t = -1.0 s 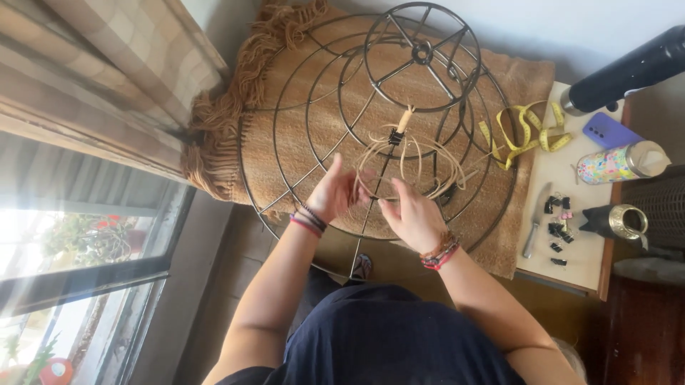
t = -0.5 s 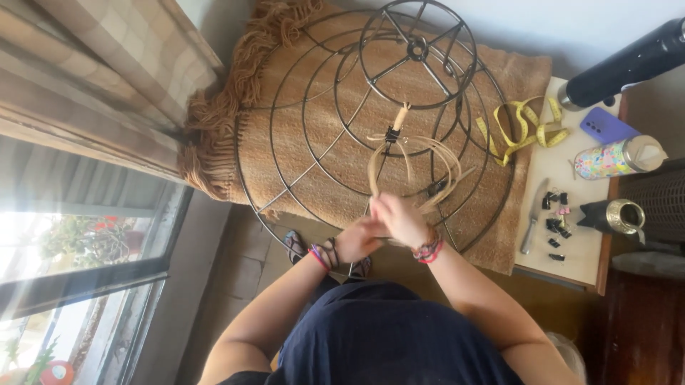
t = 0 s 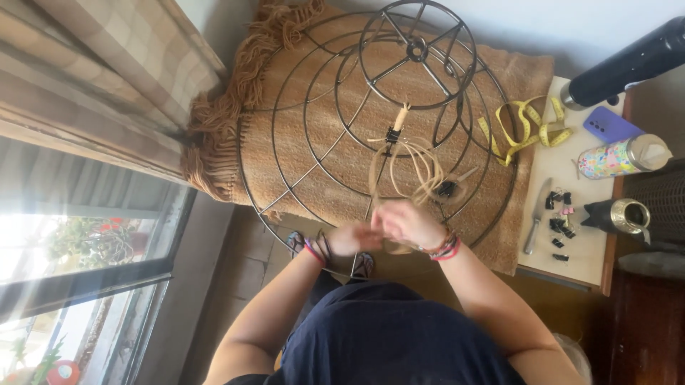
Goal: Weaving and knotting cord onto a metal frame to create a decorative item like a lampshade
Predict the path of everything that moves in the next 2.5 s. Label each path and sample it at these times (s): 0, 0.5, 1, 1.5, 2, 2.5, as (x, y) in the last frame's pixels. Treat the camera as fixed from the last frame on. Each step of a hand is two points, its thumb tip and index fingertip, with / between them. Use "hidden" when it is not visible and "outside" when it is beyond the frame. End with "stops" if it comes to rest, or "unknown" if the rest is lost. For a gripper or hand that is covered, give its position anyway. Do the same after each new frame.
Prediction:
tan looped cord: (409, 176) (414, 171) (413, 180) (416, 169) (414, 193) (416, 203)
left hand: (384, 248)/(395, 233) (373, 219)/(383, 215) (376, 197)/(387, 195) (363, 197)/(377, 185) (369, 219)/(380, 228) (374, 245)/(380, 253)
right hand: (383, 210)/(384, 223) (387, 230)/(381, 237) (386, 235)/(386, 245) (391, 234)/(389, 239) (389, 212)/(380, 213) (389, 204)/(373, 205)

